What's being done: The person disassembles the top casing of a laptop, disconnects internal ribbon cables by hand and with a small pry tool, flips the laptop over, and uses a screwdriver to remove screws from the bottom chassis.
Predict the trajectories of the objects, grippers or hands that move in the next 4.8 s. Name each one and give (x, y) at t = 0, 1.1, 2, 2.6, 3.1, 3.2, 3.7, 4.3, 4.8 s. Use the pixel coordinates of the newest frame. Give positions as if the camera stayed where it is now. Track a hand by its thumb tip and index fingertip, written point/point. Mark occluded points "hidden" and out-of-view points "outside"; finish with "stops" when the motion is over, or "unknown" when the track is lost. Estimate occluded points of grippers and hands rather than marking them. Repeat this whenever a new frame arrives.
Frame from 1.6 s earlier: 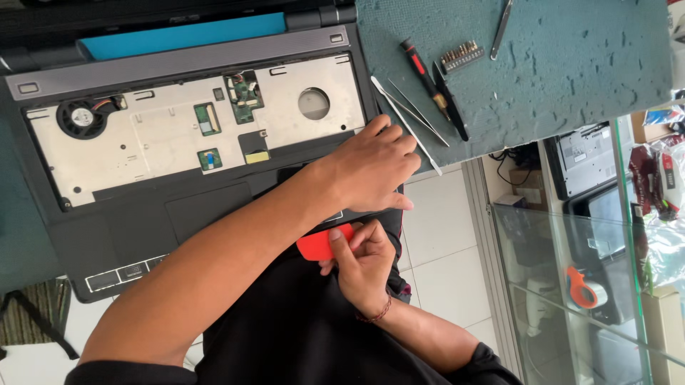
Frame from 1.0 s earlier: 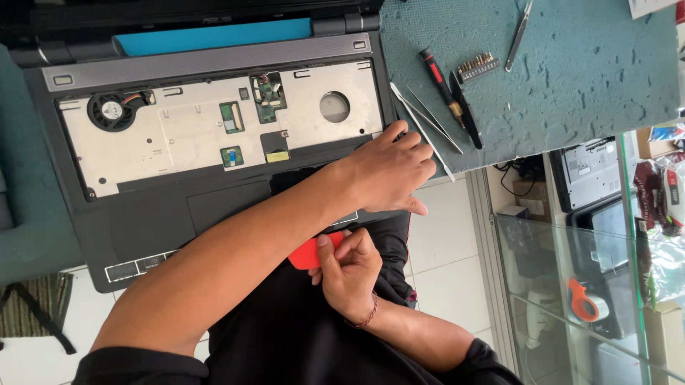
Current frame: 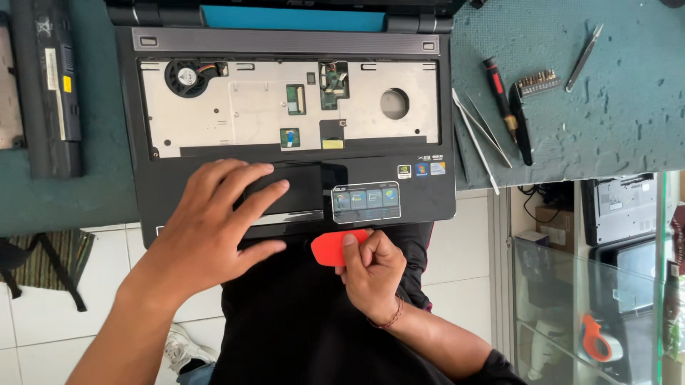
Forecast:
red plastic pry pick: (337, 248) (317, 251) (299, 255) (338, 251) (350, 277) (364, 260) (350, 241) (463, 159) (456, 156)
black laptop with keyboard removed: (291, 112) (292, 113) (288, 112) (288, 111) (286, 110) (286, 110) (286, 110) (286, 105) (284, 97)
left hand: (281, 246)/(284, 187) (277, 243)/(249, 214) (236, 235)/(238, 217) (247, 240)/(237, 215) (320, 272)/(311, 212) (330, 266)/(332, 226) (326, 235)/(323, 216) (194, 206)/(180, 170) (127, 213)/(144, 147)
right hand: (350, 234)/(368, 265) (328, 237)/(351, 266) (312, 240)/(337, 270) (354, 237)/(373, 271) (353, 275)/(366, 273) (367, 260)/(381, 248) (346, 247)/(345, 231) (459, 153)/(468, 159) (448, 153)/(461, 154)

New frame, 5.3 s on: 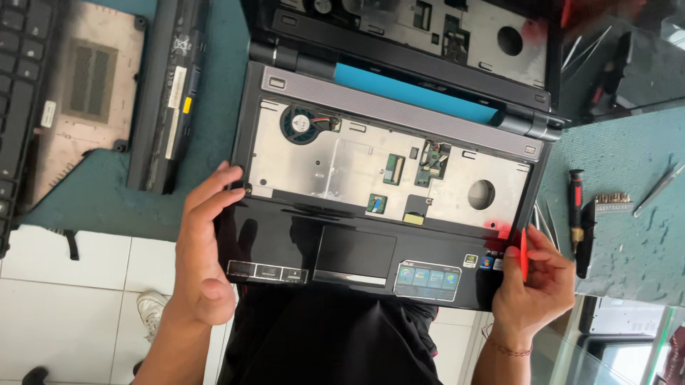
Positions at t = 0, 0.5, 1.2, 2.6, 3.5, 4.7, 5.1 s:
black and red screwdriver: (576, 209) (576, 209) (576, 209) (593, 224) (631, 193) (484, 193) (477, 196)
left hand: (207, 287)/(239, 194) (269, 290)/(257, 199) (282, 269)/(259, 204) (491, 323)/(501, 286) (509, 329)/(510, 301) (447, 252)/(454, 201) (440, 248)/(448, 200)
right hand: (515, 249)/(531, 256) (516, 248)/(530, 255) (527, 251)/(536, 255) (613, 265)/(617, 258) (657, 206)/(659, 198) (480, 207)/(495, 195) (474, 207)/(488, 194)

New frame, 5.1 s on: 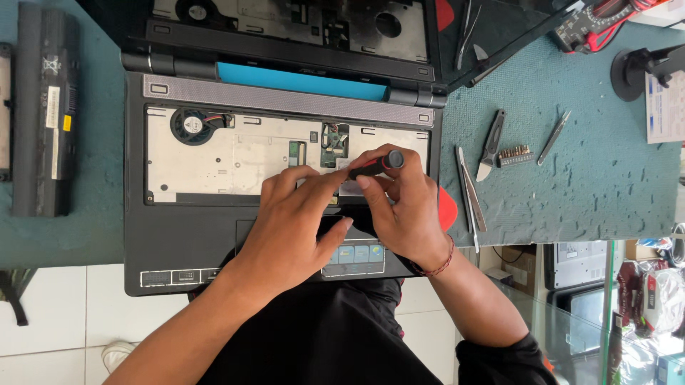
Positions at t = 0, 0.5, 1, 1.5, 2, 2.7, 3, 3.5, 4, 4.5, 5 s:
black and red screwdriver: (375, 167) (368, 177) (379, 175) (368, 175) (361, 180) (354, 178) (355, 179) (354, 178) (360, 176) stops
left hand: (350, 222)/(346, 174) (347, 226)/(345, 180) (345, 223)/(333, 192) (356, 233)/(338, 194) (355, 233)/(338, 194) (356, 233)/(335, 192) (382, 270)/(357, 218) (342, 253)/(317, 210) (352, 240)/(320, 196) (364, 232)/(337, 186) (358, 231)/(335, 188)
right hand: (365, 175)/(374, 161) (358, 182)/(359, 165) (361, 188)/(371, 166) (359, 176)/(360, 173) (352, 184)/(358, 177) (377, 182)/(342, 190) (352, 180)/(359, 177) (350, 180)/(355, 175) (353, 177)/(355, 167) (349, 174)/(371, 168) (349, 172)/(364, 167)

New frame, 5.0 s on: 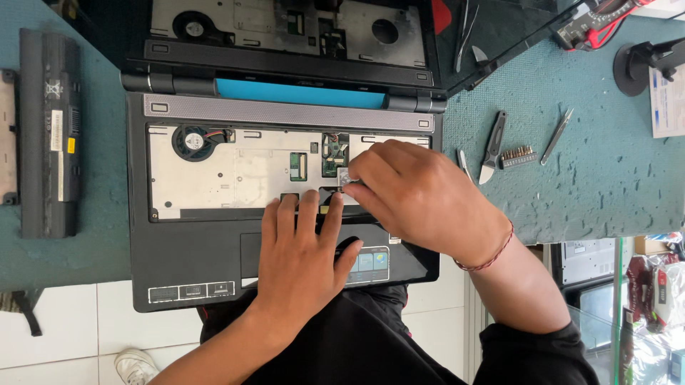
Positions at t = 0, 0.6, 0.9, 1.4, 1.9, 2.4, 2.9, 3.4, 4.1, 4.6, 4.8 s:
black and red screwdriver: (361, 184) (353, 191) (359, 185) (354, 193) (358, 197) (360, 192) (362, 188) (416, 182) (393, 216) (383, 266) (351, 279)
left hand: (359, 239)/(335, 196) (359, 240)/(335, 195) (358, 241)/(334, 196) (358, 242)/(335, 195) (357, 242)/(336, 196) (358, 242)/(335, 196) (357, 240)/(334, 194) (345, 237)/(334, 207) (342, 238)/(347, 230) (343, 290)/(338, 286) (321, 300)/(315, 294)
right hand: (347, 184)/(362, 178) (352, 186)/(349, 186) (347, 184)/(367, 180) (355, 188)/(357, 189) (365, 192)/(347, 194) (353, 199)/(354, 185) (345, 196)/(364, 179) (430, 161)/(432, 170) (401, 194)/(406, 207) (383, 247)/(396, 260) (358, 263)/(368, 266)

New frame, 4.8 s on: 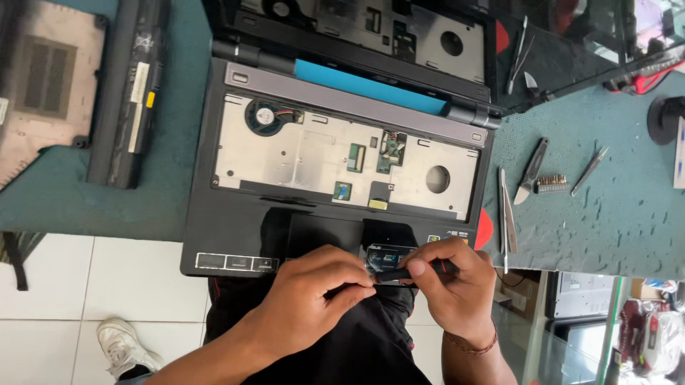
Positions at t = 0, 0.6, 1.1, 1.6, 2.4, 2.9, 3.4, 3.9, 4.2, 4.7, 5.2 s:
black and red screwdriver: (401, 274) (309, 205) (219, 159) (215, 160) hidden hidden (176, 184) (176, 177) hidden hidden hidden
left hand: (374, 289)/(370, 283) (219, 283)/(249, 210) (126, 277)/(199, 175) (122, 275)/(191, 175) (221, 220)/(206, 173) (224, 220)/(203, 167) (223, 219)/(204, 167) (224, 218)/(200, 168) (224, 219)/(202, 167) (224, 220)/(205, 184) (224, 219)/(205, 173)
right hand: (413, 259)/(418, 264) (303, 206)/(321, 195) (201, 156)/(222, 154) (196, 162)/(213, 158) (231, 168)/(203, 208) (159, 196)/(174, 176) (149, 196)/(180, 172) (163, 186)/(189, 169) (196, 177)/(165, 184) (215, 179)/(166, 204) (203, 176)/(159, 186)

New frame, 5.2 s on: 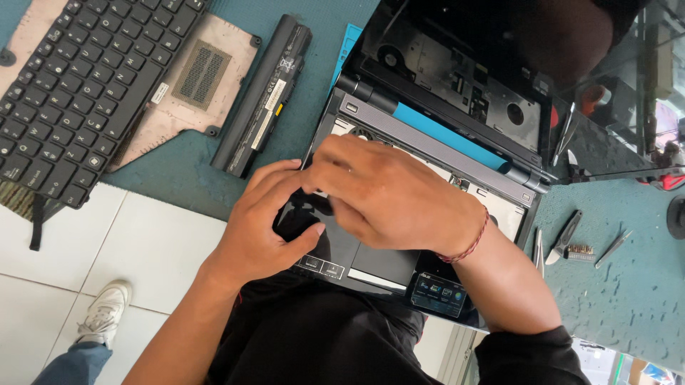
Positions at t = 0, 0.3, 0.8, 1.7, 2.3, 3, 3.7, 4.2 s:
black and red screwdriver: hidden hidden hidden (322, 186) (328, 187) (344, 176) (327, 183) (322, 189)
left hand: (319, 223)/(314, 181) (320, 224)/(314, 174) (318, 222)/(311, 177) (320, 223)/(310, 170) (319, 224)/(309, 167) (321, 223)/(314, 173) stops
right hand: (337, 185)/(310, 185) (325, 181)/(316, 182) (325, 184)/(312, 185) (325, 184)/(322, 181) (332, 185)/(325, 186) (342, 176)/(333, 166) (308, 195)/(335, 176) (325, 185)/(319, 185)

